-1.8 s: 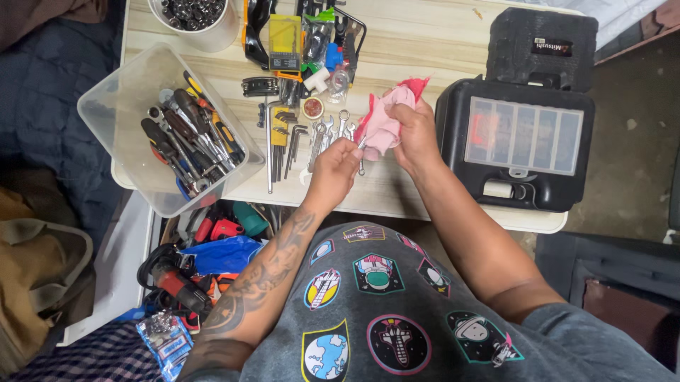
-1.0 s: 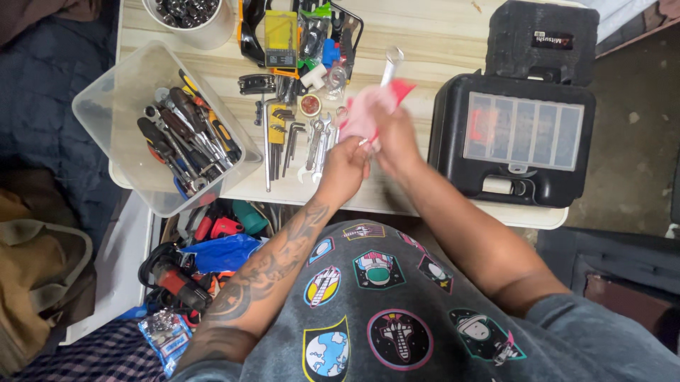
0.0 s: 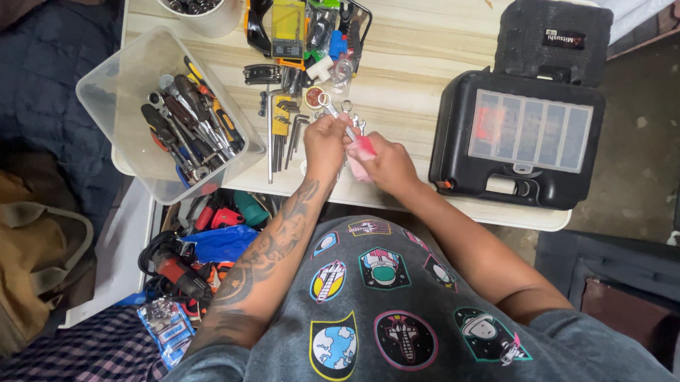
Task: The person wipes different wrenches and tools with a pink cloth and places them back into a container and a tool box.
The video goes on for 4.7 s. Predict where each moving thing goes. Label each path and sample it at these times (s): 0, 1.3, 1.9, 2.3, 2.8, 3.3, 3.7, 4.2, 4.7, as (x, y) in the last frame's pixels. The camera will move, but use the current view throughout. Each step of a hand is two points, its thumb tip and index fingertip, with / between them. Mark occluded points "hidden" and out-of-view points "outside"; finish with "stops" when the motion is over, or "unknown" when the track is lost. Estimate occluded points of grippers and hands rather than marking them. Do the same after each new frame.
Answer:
pink and red cloth: (360, 155) (363, 127) (397, 119) (382, 114) (382, 134) (361, 156) stops
long silver combination wrench: (342, 122) hidden (375, 129) (380, 140) (346, 128) (258, 127) (176, 158) (185, 144) (178, 141)
left hand: (344, 116)/(352, 125) (374, 149)/(379, 160) (360, 139)/(374, 163) (372, 152)/(373, 170) (342, 152)/(350, 157) (261, 146)/(277, 143) (192, 173)/(176, 163) (180, 173)/(164, 171) (181, 167)/(173, 159)
right hand: (352, 150)/(366, 147) (388, 90)/(377, 92) (419, 80)/(408, 97) (384, 91)/(387, 101) (377, 128)/(390, 120) (279, 156)/(281, 156) (205, 186)/(207, 189) (198, 183)/(201, 179) (194, 172)/(201, 170)

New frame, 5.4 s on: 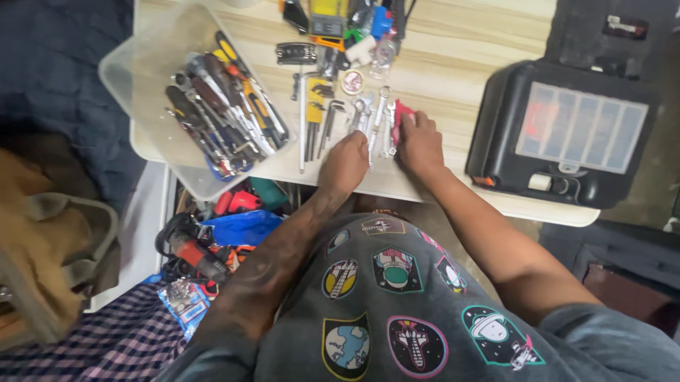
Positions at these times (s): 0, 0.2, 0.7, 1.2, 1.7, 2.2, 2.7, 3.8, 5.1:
pink and red cloth: (402, 119) (405, 122) (412, 147) (424, 109) (452, 80) (463, 97) (441, 92) (407, 153) (458, 97)
large silver combination wrench: (377, 122) (375, 116) (369, 115) (413, 117) (431, 132) (427, 137) (421, 138) (383, 100) (439, 123)
left hand: (363, 149)/(361, 147) (368, 140)/(366, 142) (367, 140)/(364, 139) (406, 144)/(405, 150) (425, 150)/(416, 155) (421, 152)/(419, 161) (421, 144)/(427, 158) (379, 74)/(394, 89) (426, 139)/(421, 166)
right hand: (402, 134)/(402, 113) (410, 133)/(408, 116) (413, 144)/(415, 125) (414, 115)/(424, 90) (467, 51)/(451, 65) (457, 90)/(448, 79) (442, 92)/(432, 76) (395, 149)/(393, 151) (481, 59)/(454, 74)

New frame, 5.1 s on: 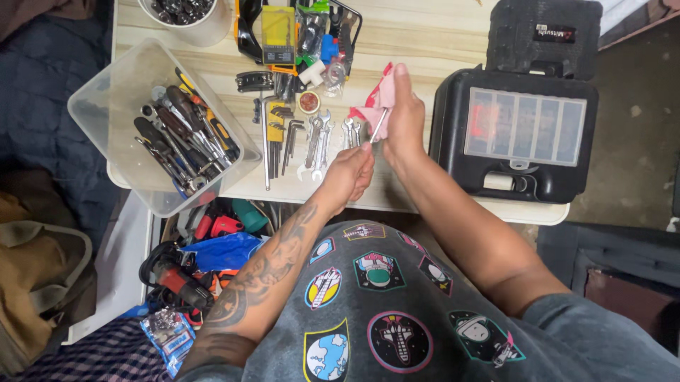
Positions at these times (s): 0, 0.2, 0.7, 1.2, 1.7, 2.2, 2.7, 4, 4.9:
pink and red cloth: (378, 104) (374, 105) (377, 97) (403, 81) (385, 130) (399, 111) (359, 137) (380, 126) (380, 133)
large silver combination wrench: (376, 129) (370, 132) (367, 127) (371, 127) (366, 120) (364, 117) (364, 132) (361, 139) (364, 142)
left hand: (364, 145)/(362, 171) (362, 141)/(364, 170) (356, 144)/(368, 166) (357, 153)/(367, 168) (351, 154)/(343, 160) (347, 145)/(355, 163) (342, 116)/(339, 112) (352, 150)/(341, 157) (357, 154)/(345, 161)
right hand: (400, 69)/(380, 84) (376, 84)/(368, 89) (391, 73)/(376, 84) (399, 85)/(409, 74) (390, 90)/(384, 88) (403, 92)/(403, 83) (354, 122)/(349, 118) (386, 110)/(382, 106) (386, 102)/(381, 108)

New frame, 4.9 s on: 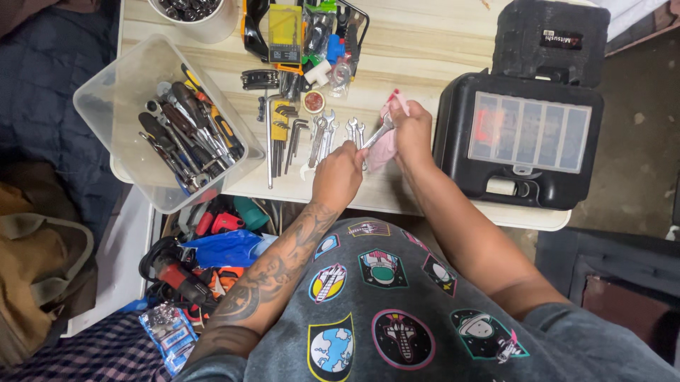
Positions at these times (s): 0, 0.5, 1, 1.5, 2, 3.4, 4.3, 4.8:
pink and red cloth: (387, 133) (382, 150) (390, 149) (390, 149) (390, 149) (367, 145) (368, 171) (370, 167)
large silver combination wrench: (372, 140) (343, 128) (270, 117) (193, 141) (197, 138) (184, 144) stops
medium silver wrench: (352, 131) (352, 131) (352, 131) (352, 131) (352, 131) (352, 131) (352, 131) (340, 143)
left hand: (364, 152)/(352, 158) (335, 147)/(334, 152) (273, 141)/(283, 144) (197, 147)/(204, 145) (203, 142)/(200, 146) (322, 156)/(316, 153) (336, 155)/(329, 150) (342, 158)/(338, 162)
right hand: (394, 101)/(389, 107) (385, 123)/(386, 118) (296, 161)/(293, 160) (228, 175)/(219, 176) (219, 169)/(219, 170) (355, 156)/(355, 139) (368, 173)/(373, 156) (370, 159)/(371, 149)

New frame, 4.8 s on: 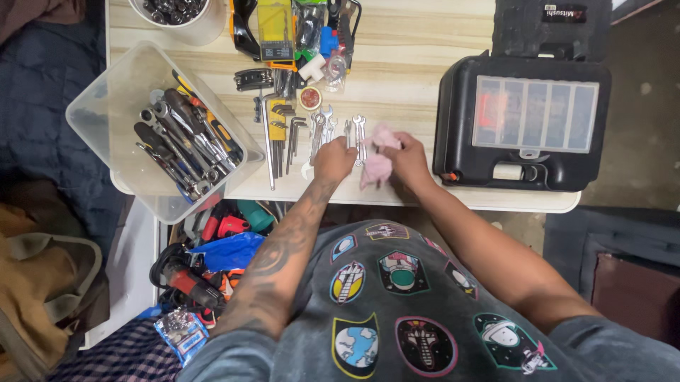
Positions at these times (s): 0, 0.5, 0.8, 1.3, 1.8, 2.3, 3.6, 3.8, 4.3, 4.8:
pink and red cloth: (379, 157) (375, 129) (396, 107) (372, 110) (369, 147) (375, 137) (368, 134) (361, 155) (393, 113) (385, 116)
medium silver wrench: (348, 134) (363, 133) (363, 125) (355, 124) (347, 123) (358, 126) (345, 122) (351, 129) (377, 145) (382, 148)
left hand: (352, 149)/(347, 153) (365, 152)/(373, 134) (361, 144)/(367, 146) (366, 147)/(375, 155) (355, 113)/(358, 111) (367, 128)/(360, 112) (347, 118)/(345, 119) (352, 119)/(349, 112) (365, 152)/(360, 161) (379, 152)/(382, 154)
right hand: (381, 148)/(382, 138) (364, 105)/(372, 118) (424, 71)/(398, 76) (375, 96)/(368, 99) (357, 133)/(364, 141) (370, 119)/(371, 125) (368, 121)/(369, 117) (352, 150)/(351, 146) (389, 92)/(383, 96) (386, 101)/(382, 99)

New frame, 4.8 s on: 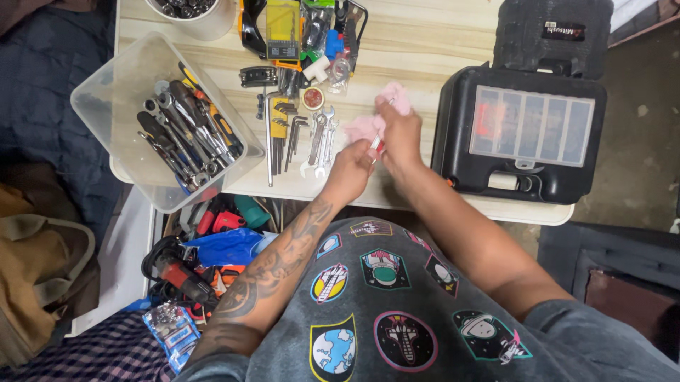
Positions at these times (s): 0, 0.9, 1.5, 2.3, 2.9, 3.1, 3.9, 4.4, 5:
pink and red cloth: (380, 115) (370, 130) (366, 159) (348, 159) (348, 159) (348, 159) (363, 134) (363, 165) (339, 114)
medium silver wrench: (375, 144) (366, 123) (339, 127) (193, 144) (216, 129) hidden hidden hidden hidden
small silver wrench: (349, 144) (349, 144) (349, 144) (349, 144) (349, 144) (349, 144) (349, 144) (339, 141) (333, 139)
left hand: (373, 149)/(376, 152) (359, 153)/(368, 139) (339, 155)/(344, 155) (196, 180)/(198, 172) (210, 180)/(208, 164) (204, 177)/(202, 169) (337, 165)/(332, 165) (343, 155)/(334, 154) (333, 149)/(333, 142)
right hand: (381, 99)/(377, 97) (378, 117)/(372, 114) (361, 136)/(368, 130) (203, 150)/(211, 148) (218, 146)/(225, 142) (205, 149)/(203, 139) (354, 171)/(364, 141) (374, 167)/(372, 153) (337, 108)/(343, 107)

